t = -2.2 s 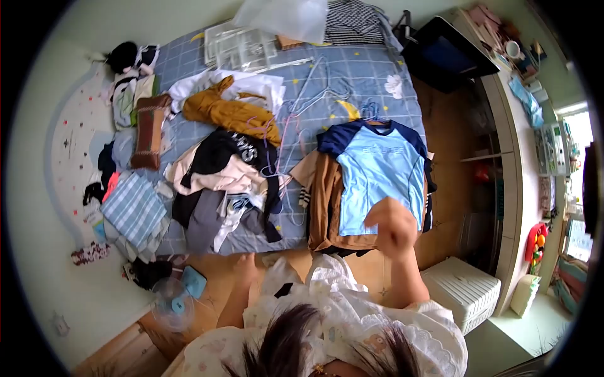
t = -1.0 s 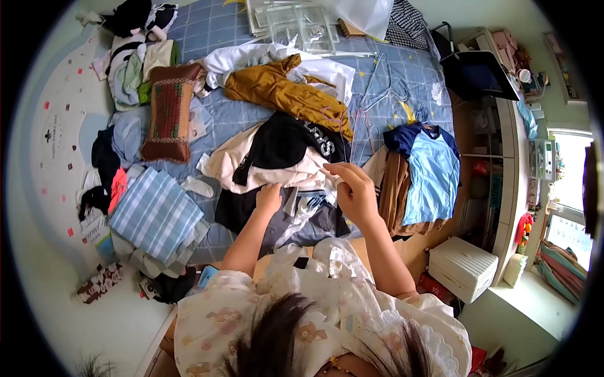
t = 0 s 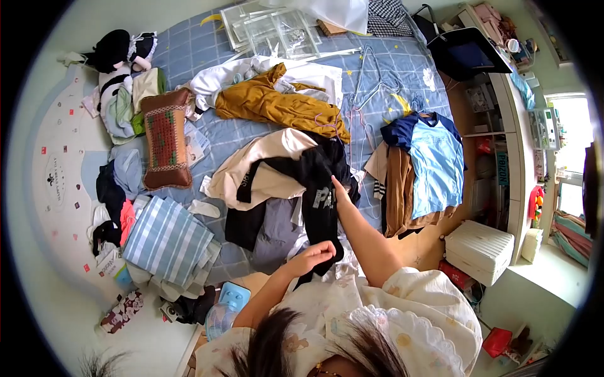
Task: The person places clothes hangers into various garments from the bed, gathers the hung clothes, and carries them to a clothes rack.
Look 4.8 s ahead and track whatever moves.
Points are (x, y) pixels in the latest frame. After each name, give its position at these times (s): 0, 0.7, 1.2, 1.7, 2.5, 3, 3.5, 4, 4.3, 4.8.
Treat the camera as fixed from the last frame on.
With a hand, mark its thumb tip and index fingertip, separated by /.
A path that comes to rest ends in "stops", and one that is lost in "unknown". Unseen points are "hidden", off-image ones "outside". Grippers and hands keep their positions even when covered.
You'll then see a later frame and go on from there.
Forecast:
black PARIS shirt: (316, 193) (318, 216) (340, 252) (390, 225) (384, 236) (352, 233) (324, 227) (304, 196) (297, 196) (306, 205)
purple hanger: (335, 132) (335, 132) (335, 132) (335, 132) (335, 132) (335, 132) (335, 132) (335, 132) (341, 127) (379, 145)
left hand: (331, 256)/(331, 257) (288, 233)/(312, 214) (377, 291)/(382, 275) (372, 327)/(389, 317) (302, 370)/outside (257, 318)/(266, 305) (270, 230)/(271, 224) (262, 172)/(259, 162) (249, 181)/(248, 181) (278, 157)/(271, 161)
right hand: (331, 175)/(318, 180) (345, 296)/(344, 278) (383, 348)/(397, 301) (487, 317)/(488, 305) (522, 281)/(543, 273) (468, 268)/(461, 260) (386, 197)/(379, 193) (342, 155)/(347, 148) (343, 143)/(346, 144) (401, 164)/(400, 161)

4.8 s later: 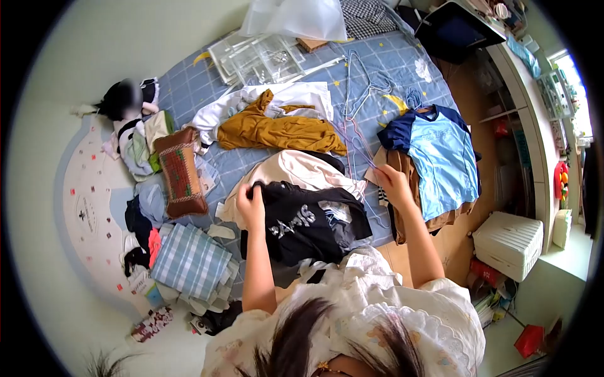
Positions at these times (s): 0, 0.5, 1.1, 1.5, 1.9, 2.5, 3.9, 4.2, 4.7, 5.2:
black PARIS shirt: (300, 222) (285, 196) (324, 235) (285, 202) (314, 207) (348, 251) (459, 259) (471, 245) (443, 173) (438, 173)
purple hanger: (357, 156) (346, 184) (358, 176) (332, 131) (277, 174) (283, 182) (463, 236) (470, 223) (419, 111) (419, 111)
left hand: (255, 185)/(252, 189) (239, 182)/(228, 188) (296, 363)/outside (238, 330)/(228, 341) (225, 289)/(216, 291) outside (446, 325)/(449, 321) (473, 290)/(477, 285) (433, 146)/(433, 129) (374, 265)/(364, 251)
right hand: (378, 173)/(377, 169) (420, 264)/(415, 262) (421, 285)/(425, 289) (358, 260)/(362, 237) (452, 205)/(458, 201) (505, 300)/(516, 303) (527, 286)/(530, 285) (539, 250)/(541, 246) (492, 123)/(494, 113) (444, 194)/(441, 193)

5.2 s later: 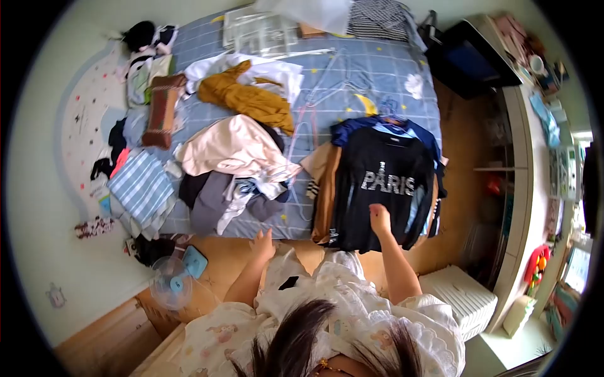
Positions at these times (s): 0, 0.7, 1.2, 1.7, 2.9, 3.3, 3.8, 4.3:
cream blazer: (234, 151) (234, 151) (213, 147) (231, 190) (144, 163) (88, 128) (159, 139) (151, 173)
left hand: (272, 246)/(268, 229) (206, 194)/(204, 181) (198, 187)/(204, 187) (190, 172)/(200, 167) (119, 184)/(113, 172) (66, 210)/(62, 196) (68, 145)/(71, 138) (55, 187)/(56, 173)
right hand: (372, 208)/(371, 206) (228, 179)/(225, 166) (208, 149)/(211, 150) (227, 197)/(224, 203) (73, 186)/(76, 170) unknown

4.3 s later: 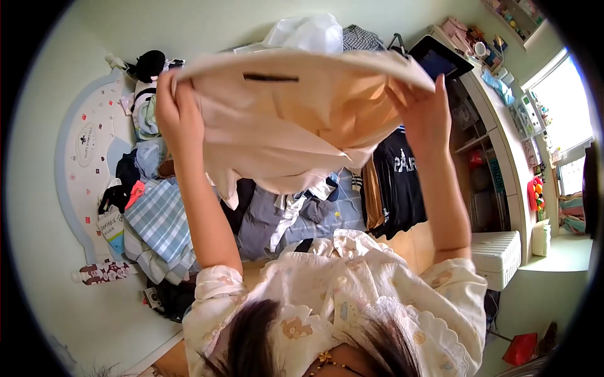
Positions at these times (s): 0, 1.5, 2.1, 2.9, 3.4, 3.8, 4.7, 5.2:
cream blazer: (297, 118) (280, 186) (276, 187) (279, 181) (289, 203) (285, 217) (361, 244) (375, 267)
light blue hanger: hidden (337, 162) (303, 164) (291, 177) (304, 188) (274, 203) (381, 296) (478, 281)
left hand: (180, 81)/(180, 71) (257, 165)/(254, 162) (251, 153)/(248, 158) (259, 184)/(244, 180) (281, 205)/(257, 216) (243, 243)/(222, 254) (301, 321)/(283, 317) outside/(316, 370)
right hand: (438, 77)/(412, 67) (346, 190)/(354, 182) (335, 178)/(328, 183) (319, 183)/(308, 188) (312, 167)/(311, 160) (334, 134)/(332, 131) (482, 238)/(486, 232) (511, 228)/(516, 224)

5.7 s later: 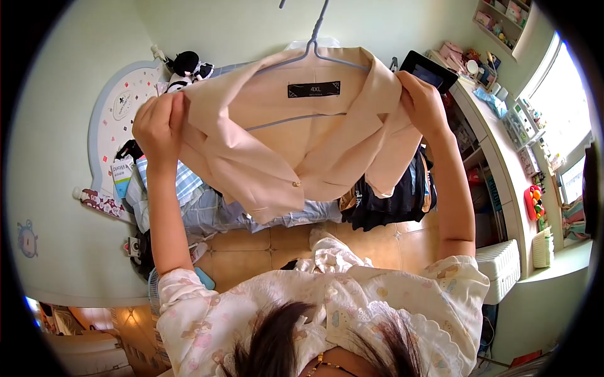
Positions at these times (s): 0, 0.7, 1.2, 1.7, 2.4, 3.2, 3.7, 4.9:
cream blazer: (297, 141) (329, 146) (406, 204) (394, 165) (385, 167) stops
white, navy and light blue top: (288, 151) (288, 151) (288, 151) (288, 151) (288, 151) (278, 145) (256, 142) (255, 148)
light blue hanger: (311, 66) (346, 76) (439, 153) (400, 100) hidden hidden hidden hidden
left hand: (187, 95)/(181, 98) (253, 96)/(243, 96) (356, 163)/(365, 156) (372, 114)/(373, 109) (287, 235)/(279, 224) (252, 184)/(254, 185) (237, 157)/(240, 156) (240, 138)/(245, 135)
right hand: (401, 88)/(395, 78) (420, 109)/(422, 98) (472, 171)/(472, 164) (426, 112)/(426, 108) (370, 199)/(366, 199) (271, 159)/(271, 155) (259, 176)/(259, 176) (267, 161)/(271, 156)

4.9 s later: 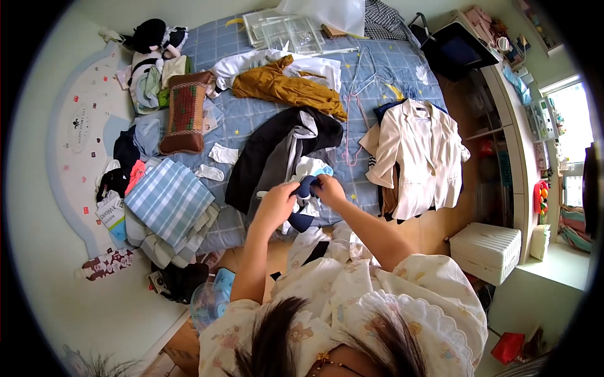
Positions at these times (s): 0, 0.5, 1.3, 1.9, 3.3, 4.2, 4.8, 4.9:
white, navy and light blue top: (307, 190) (297, 147) (421, 152) (312, 171) (332, 193) (384, 322) (369, 307) (371, 309)
pink hanger: (355, 127) (355, 127) (354, 124) (354, 122) (354, 157) (406, 199) (347, 210) (347, 210)
left hand: (293, 194)/(297, 185) (191, 100)/(194, 83) (102, 176)/(116, 146) (292, 184)/(289, 175) (308, 144)/(301, 148) (401, 305)/(406, 315) (317, 346)/(314, 366) (299, 329)/(297, 352)
right hand: (314, 188)/(317, 179) (394, 56)/(389, 45) (528, 99)/(521, 78) (341, 151)/(348, 153) (410, 173)/(407, 164) (456, 249)/(470, 248) (451, 218)/(455, 206) (466, 220)/(469, 206)

